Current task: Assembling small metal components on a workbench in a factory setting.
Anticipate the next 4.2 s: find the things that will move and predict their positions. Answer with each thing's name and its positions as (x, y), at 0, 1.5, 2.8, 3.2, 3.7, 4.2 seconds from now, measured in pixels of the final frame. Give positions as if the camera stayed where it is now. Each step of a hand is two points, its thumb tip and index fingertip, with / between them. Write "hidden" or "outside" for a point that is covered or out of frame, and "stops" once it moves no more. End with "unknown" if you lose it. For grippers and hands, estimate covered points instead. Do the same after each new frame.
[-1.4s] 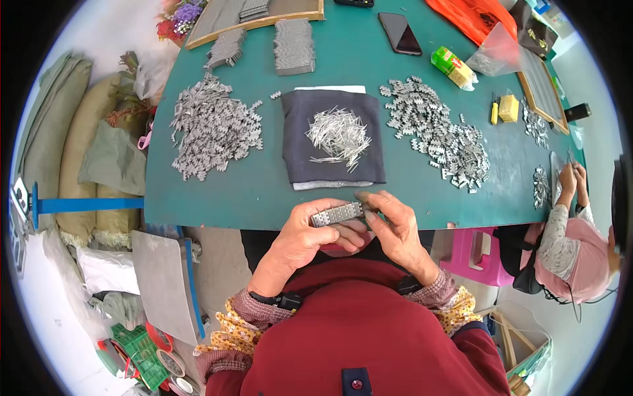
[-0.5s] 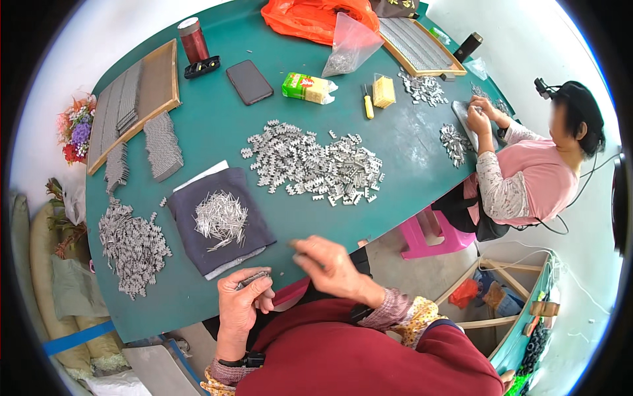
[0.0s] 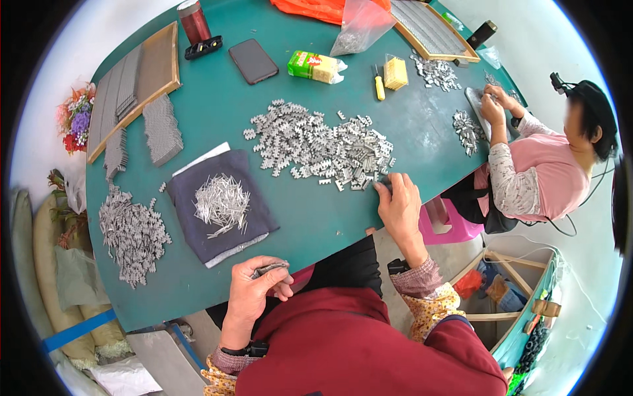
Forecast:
long metal watch band: (271, 267) (265, 262) (220, 276) (221, 276) stops
left hand: (281, 268)/(284, 265) (274, 261)/(278, 255) (227, 274)/(229, 270) (228, 273)/(231, 270) (229, 274)/(233, 270) (234, 270)/(235, 267)
right hand: (378, 184)/(389, 181) (286, 255)/(287, 250) (234, 226)/(221, 227) (235, 214)/(221, 215) (222, 221)/(213, 219) (226, 261)/(223, 257)

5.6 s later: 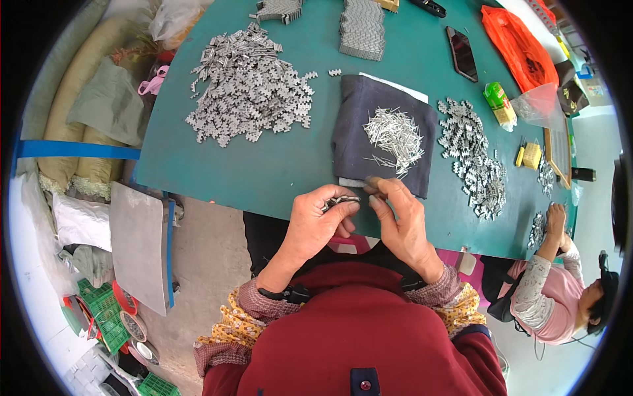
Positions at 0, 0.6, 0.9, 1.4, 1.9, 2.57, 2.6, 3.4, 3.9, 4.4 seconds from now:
long metal watch band: (342, 200) (358, 208) (367, 205) (370, 205) (370, 205) (367, 82) (367, 78) hidden hidden hidden
left hand: (353, 204)/(354, 201) (366, 211)/(366, 206) (365, 208)/(371, 200) (365, 216)/(377, 200) (359, 220)/(374, 199) (351, 90)/(349, 86) (349, 83)/(347, 77) (326, 60)/(317, 49) (250, 138)/(250, 135) (264, 162)/(262, 146)
right hand: (375, 203)/(370, 183) (381, 206)/(375, 197) (394, 200)/(386, 193) (400, 197)/(388, 194) (395, 205)/(387, 196) (388, 92)/(394, 86) (384, 86)/(391, 81) (394, 74)/(399, 67) (417, 197)/(420, 193) (378, 211)/(382, 208)

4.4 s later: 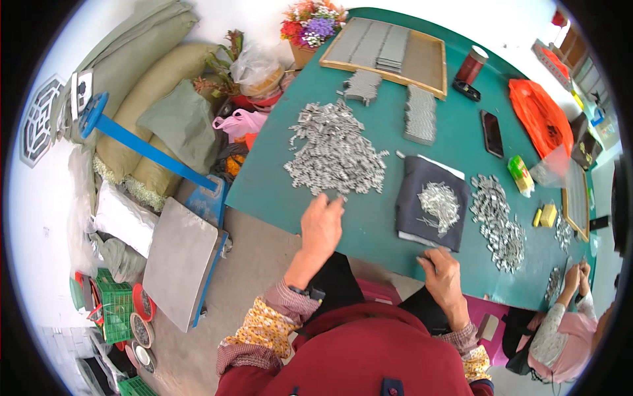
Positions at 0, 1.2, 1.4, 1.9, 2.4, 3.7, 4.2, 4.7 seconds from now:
left hand: (341, 212)/(341, 200) (372, 239)/(372, 236) (388, 247)/(393, 237) (400, 257)/(403, 248) (397, 247)/(399, 241) (323, 201)/(321, 196) (292, 153)/(292, 148) (299, 162)/(298, 161)
right hand: (423, 259)/(426, 257) (392, 247)/(395, 240) (400, 250)/(403, 243) (407, 254)/(409, 250) (404, 253)/(404, 249) (396, 259)/(396, 257) (403, 265)/(404, 263) (397, 263)/(398, 258)

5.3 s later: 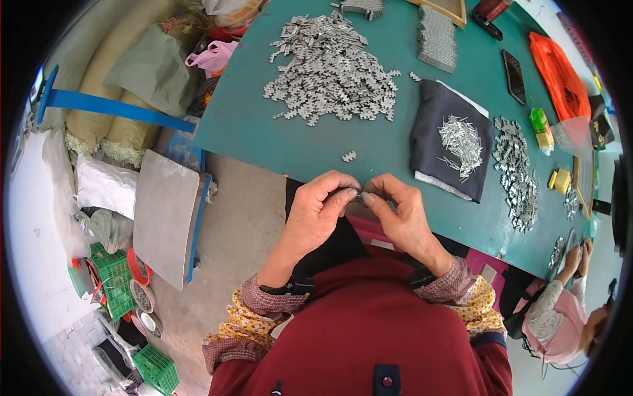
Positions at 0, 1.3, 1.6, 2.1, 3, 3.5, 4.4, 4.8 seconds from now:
short metal watch band section: (358, 195) (328, 189) (341, 191) (392, 195) (398, 191) (412, 197) (420, 203) (417, 203)
small metal link: (348, 156) hidden (370, 180) hidden hidden hidden hidden hidden
left hand: (353, 191)/(357, 188) (334, 190)/(335, 186) (347, 191)/(349, 187) (391, 199)/(392, 194) (397, 193)/(397, 191) (409, 202)/(412, 198) stops
right hand: (367, 196)/(368, 194) (378, 183)/(371, 170) (379, 183)/(381, 178) (403, 198)/(407, 191) (444, 160)/(447, 156) (433, 201)/(431, 184) (433, 207)/(434, 190) (432, 208)/(430, 196)

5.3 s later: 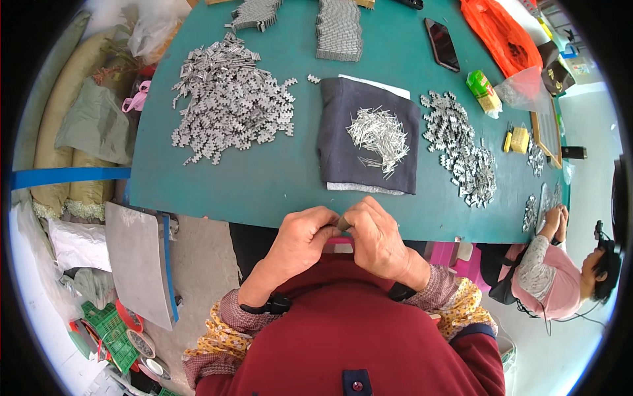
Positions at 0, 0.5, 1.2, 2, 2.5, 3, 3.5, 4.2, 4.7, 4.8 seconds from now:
short metal watch band section: (336, 226) (338, 215) (326, 203) (257, 200) (262, 186) (273, 189) (269, 188) (278, 196) (282, 195) (284, 195)
small metal link: hidden hidden hidden (269, 144) (278, 185) (289, 184) (281, 182) hidden hidden hidden
left hand: (333, 227)/(335, 223) (334, 217)/(337, 216) (327, 210)/(333, 198) (259, 203)/(264, 198) (265, 190)/(268, 186) (277, 193)/(279, 188) (272, 192)/(275, 188) (274, 197)/(279, 193) (281, 199)/(284, 192) (283, 200)/(285, 192)
right hand: (353, 228)/(348, 220) (351, 215)/(349, 206) (382, 172)/(375, 160) (279, 151)/(277, 146) (282, 181)/(278, 177) (294, 191)/(291, 181) (283, 184)/(287, 180) (297, 205)/(295, 196) stops

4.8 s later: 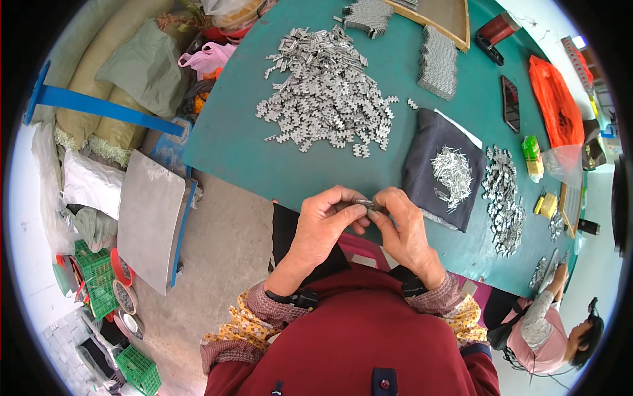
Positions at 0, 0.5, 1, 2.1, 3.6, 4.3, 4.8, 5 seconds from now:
short metal watch band section: (362, 203) (328, 189) (326, 191) (359, 194) (332, 195) (344, 199) (337, 196) (346, 196)
small metal link: (361, 150) (361, 150) (364, 151) (371, 194) hidden hidden hidden hidden
small metal link: hidden hidden hidden (373, 154) (373, 154) (373, 154) (363, 172) (360, 194)
left hand: (361, 208)/(364, 201) (331, 193)/(335, 191) (330, 193)/(334, 193) (361, 198)/(363, 196) (337, 198)/(338, 195) (348, 203)/(353, 201) (344, 199)/(348, 197) (350, 199)/(353, 197)
right hand: (373, 214)/(377, 205) (357, 184)/(360, 167) (373, 163)/(372, 162) (377, 200)/(377, 198) (363, 195)/(368, 185) (375, 190)/(374, 180) (373, 176)/(379, 171) (365, 201)/(369, 196)

